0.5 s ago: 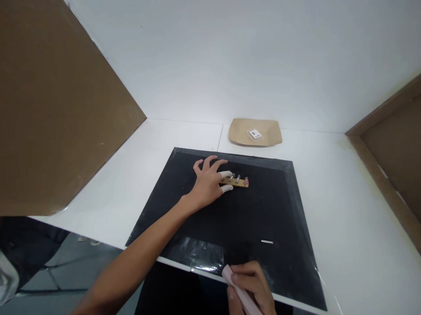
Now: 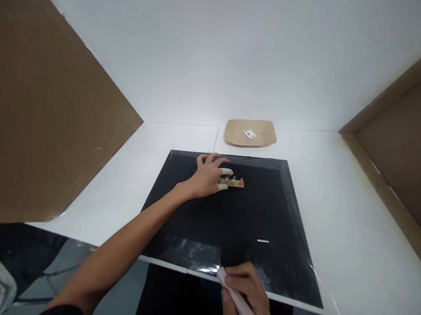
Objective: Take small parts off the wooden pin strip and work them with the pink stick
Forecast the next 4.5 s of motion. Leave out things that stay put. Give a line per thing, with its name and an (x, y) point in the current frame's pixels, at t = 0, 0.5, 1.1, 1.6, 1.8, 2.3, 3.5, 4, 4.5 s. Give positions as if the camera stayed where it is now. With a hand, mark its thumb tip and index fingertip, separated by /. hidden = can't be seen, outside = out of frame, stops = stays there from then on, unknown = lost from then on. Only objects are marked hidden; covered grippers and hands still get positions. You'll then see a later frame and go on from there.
pink buffing stick: hidden hidden (294, 241) (279, 182) (279, 176) (274, 167) (280, 175) (287, 175) (286, 174)
left hand: (224, 185)/(231, 176) (222, 191)/(230, 165) (198, 178)/(194, 163) (197, 189)/(193, 169) (195, 188)/(190, 168) (194, 187)/(188, 166) (209, 189)/(212, 169) (215, 184)/(221, 176) (222, 185)/(218, 179)

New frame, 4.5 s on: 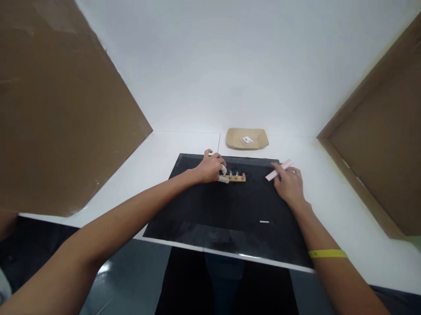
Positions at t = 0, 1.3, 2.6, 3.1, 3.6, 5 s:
pink buffing stick: (279, 170) (279, 171) (276, 169) (297, 241) outside outside
small clear nail tip: (218, 172) (218, 172) (221, 175) (226, 285) (223, 293) (214, 280)
left hand: (227, 180)/(223, 175) (225, 186)/(228, 167) (216, 175)/(217, 172) (218, 275)/(210, 257) (218, 295)/(213, 269) (215, 280)/(220, 274)
right hand: (277, 174)/(271, 164) (277, 174)/(271, 166) (267, 172)/(269, 166) (278, 233)/(275, 215) outside/(261, 294) outside/(232, 314)

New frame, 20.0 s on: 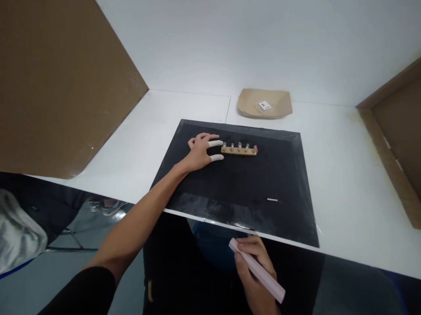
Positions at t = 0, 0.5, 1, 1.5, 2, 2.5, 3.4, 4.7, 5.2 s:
pink buffing stick: (257, 270) (264, 278) (291, 169) (288, 158) (283, 143) (281, 142) (272, 144) (295, 157) (299, 153)
small clear nail tip: (232, 145) (232, 145) (232, 145) (232, 145) (232, 145) (232, 147) (215, 170) (206, 164) hidden
left hand: (222, 156)/(224, 144) (226, 153)/(216, 125) (223, 143)/(211, 121) (227, 155)/(222, 129) (232, 162)/(234, 148) (232, 153)/(230, 151) (209, 169)/(212, 170) (203, 163)/(202, 161) unknown
right hand: (240, 251)/(238, 251) (244, 259)/(240, 256) (275, 168)/(274, 162) (273, 153)/(273, 153) (267, 137)/(267, 137) (267, 137)/(267, 135) (263, 140)/(262, 135) (296, 153)/(289, 149) (315, 141)/(275, 136)

